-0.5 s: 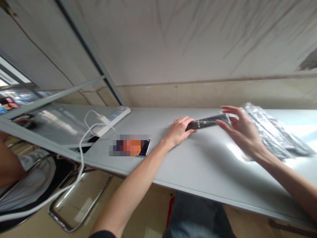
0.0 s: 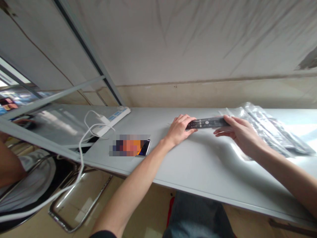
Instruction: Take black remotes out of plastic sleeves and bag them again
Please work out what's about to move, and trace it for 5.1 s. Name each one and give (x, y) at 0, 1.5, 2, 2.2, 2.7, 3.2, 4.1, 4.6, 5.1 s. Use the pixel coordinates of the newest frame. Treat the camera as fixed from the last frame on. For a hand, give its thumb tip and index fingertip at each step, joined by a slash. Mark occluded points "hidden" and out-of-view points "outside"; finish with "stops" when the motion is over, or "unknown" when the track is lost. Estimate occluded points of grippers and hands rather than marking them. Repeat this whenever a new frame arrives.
black remote control: (205, 123) (200, 109) (188, 114) (186, 120) (185, 129) (183, 139) (182, 142) stops
clear plastic sleeve: (201, 123) (204, 107) (250, 85) (239, 102) (223, 116) (221, 114) (198, 117) (194, 121) (194, 121)
left hand: (196, 130)/(197, 122) (181, 115)/(186, 117) (184, 115)/(182, 117) (191, 125)/(188, 118) (196, 128)/(188, 113) (190, 134)/(196, 121) (193, 135)/(196, 119) (196, 131)/(192, 120) (193, 131)/(188, 120)
right hand: (223, 115)/(218, 121) (228, 84)/(218, 90) (307, 68)/(279, 68) (279, 97)/(269, 91) (236, 114)/(237, 105) (245, 111)/(252, 105) (213, 121)/(214, 109) (216, 121)/(212, 108) (203, 134)/(201, 124)

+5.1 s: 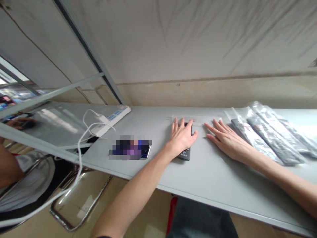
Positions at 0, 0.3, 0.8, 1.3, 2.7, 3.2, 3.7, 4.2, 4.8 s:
black remote control: (253, 139) (253, 139) (253, 139) (253, 139) (257, 130) (217, 124) (217, 129) (217, 120) (222, 115)
clear plastic sleeve: (249, 134) (249, 134) (249, 134) (249, 134) (253, 123) (211, 117) (211, 121) (209, 117) (216, 114)
left hand: (197, 132)/(191, 120) (195, 131)/(189, 121) (194, 131)/(191, 120) (193, 132)/(193, 121) (200, 126)/(199, 121) (208, 119)/(210, 120) (213, 125)/(214, 127) (198, 113)/(201, 117) (191, 111)/(192, 113)
right hand: (208, 135)/(205, 124) (209, 134)/(206, 124) (209, 133)/(206, 125) (210, 134)/(207, 124) (245, 132)/(250, 120) (216, 131)/(216, 115) (213, 133)/(219, 116) (226, 119)/(230, 111) (246, 109)/(242, 114)

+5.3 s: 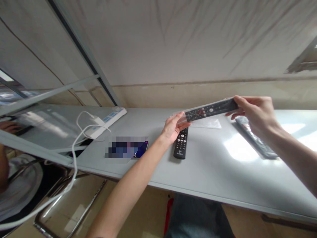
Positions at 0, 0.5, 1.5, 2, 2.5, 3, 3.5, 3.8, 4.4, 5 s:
black remote control: (211, 110) (212, 98) (194, 111) (182, 113) (173, 118) (190, 128) (198, 132) (201, 136) (201, 147) (194, 145)
clear plastic sleeve: (208, 110) (212, 98) (241, 80) (236, 86) (201, 119) (198, 122) stops
left hand: (185, 112)/(185, 113) (186, 111)/(187, 115) (185, 111)/(185, 115) (189, 116)/(185, 111) (172, 106)/(179, 113) (197, 116)/(194, 120) (207, 125)/(199, 122) (193, 121)/(193, 129) (187, 128)/(190, 123) (187, 129)/(190, 129)
right hand: (232, 99)/(228, 105) (230, 68)/(227, 73) (275, 42)/(269, 52) (260, 100)/(264, 95) (221, 116)/(227, 110) (210, 120)/(208, 129) (197, 133)/(199, 140) (197, 135)/(206, 144) (195, 141)/(209, 152) (196, 140)/(203, 148)

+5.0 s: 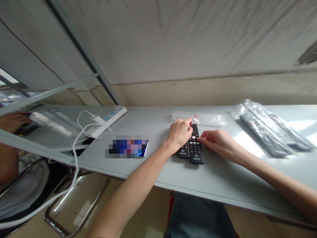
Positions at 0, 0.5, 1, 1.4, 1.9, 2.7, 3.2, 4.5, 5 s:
black remote control: (263, 136) (263, 136) (263, 136) (263, 136) (263, 136) (256, 129) (254, 130) (208, 111) (208, 97)
clear plastic sleeve: (260, 132) (260, 132) (260, 132) (260, 132) (260, 132) (253, 126) (250, 127) (203, 113) (220, 82)
left hand: (188, 127)/(192, 127) (185, 125)/(189, 126) (186, 125)/(190, 127) (188, 126)/(191, 128) (189, 127)/(194, 127) (189, 127)/(194, 126) (189, 127)/(194, 127) (191, 113)/(187, 111) (194, 114)/(195, 111)
right hand: (197, 138)/(205, 146) (197, 138)/(198, 140) (199, 140)/(198, 143) (200, 138)/(202, 145) (201, 138)/(199, 143) (249, 133)/(255, 126) (249, 134)/(257, 129) (232, 104)/(228, 112) (239, 41)/(232, 60)

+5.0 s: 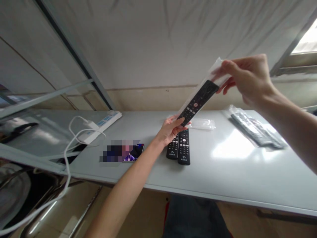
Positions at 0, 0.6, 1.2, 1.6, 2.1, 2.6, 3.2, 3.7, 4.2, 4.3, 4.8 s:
black remote control: (197, 104) (174, 108) (179, 117) (183, 120) (195, 133) (208, 151) (197, 151) stops
clear plastic sleeve: (199, 98) (211, 108) (188, 125) (188, 125) (188, 125) (188, 125) (188, 125) (188, 126) (190, 123) (191, 123) (188, 122)
left hand: (186, 119)/(187, 116) (179, 113)/(177, 112) (187, 120)/(185, 118) (191, 122)/(189, 121) (202, 138)/(200, 135) (185, 116)/(188, 124) (178, 120)/(178, 127) (177, 122)/(180, 125) (178, 122)/(181, 124) (178, 121)/(181, 120) (178, 125)/(178, 123)
right hand: (218, 60)/(215, 74) (231, 107)/(236, 108) (205, 124)/(214, 114) (204, 122)/(205, 115) (199, 122)/(202, 131) (197, 138)/(209, 143) (197, 129)/(203, 138) (199, 130)/(194, 131) (203, 125)/(199, 127) (205, 122)/(201, 124) (199, 128)/(196, 127)

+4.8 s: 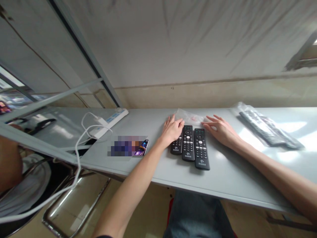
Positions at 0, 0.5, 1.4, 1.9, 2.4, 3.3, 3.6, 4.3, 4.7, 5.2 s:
black remote in plastic sleeve: (282, 134) (282, 134) (282, 134) (282, 134) (282, 134) (279, 127) (287, 94) (198, 121) (197, 116) (207, 103)
left hand: (183, 122)/(183, 120) (181, 122)/(178, 114) (176, 118)/(176, 111) (175, 119)/(175, 116) (174, 121)/(176, 122) (178, 119)/(182, 115) (182, 116)/(187, 113) (195, 116)/(193, 118) (187, 110)/(186, 114) (190, 119)/(186, 114)
right hand: (204, 125)/(201, 124) (209, 125)/(202, 124) (210, 119)/(209, 109) (208, 122)/(204, 117) (206, 126)/(202, 120) (264, 122)/(270, 115) (268, 101)/(293, 79) (201, 129)/(200, 119) (214, 112)/(212, 118) (224, 85)/(222, 91)

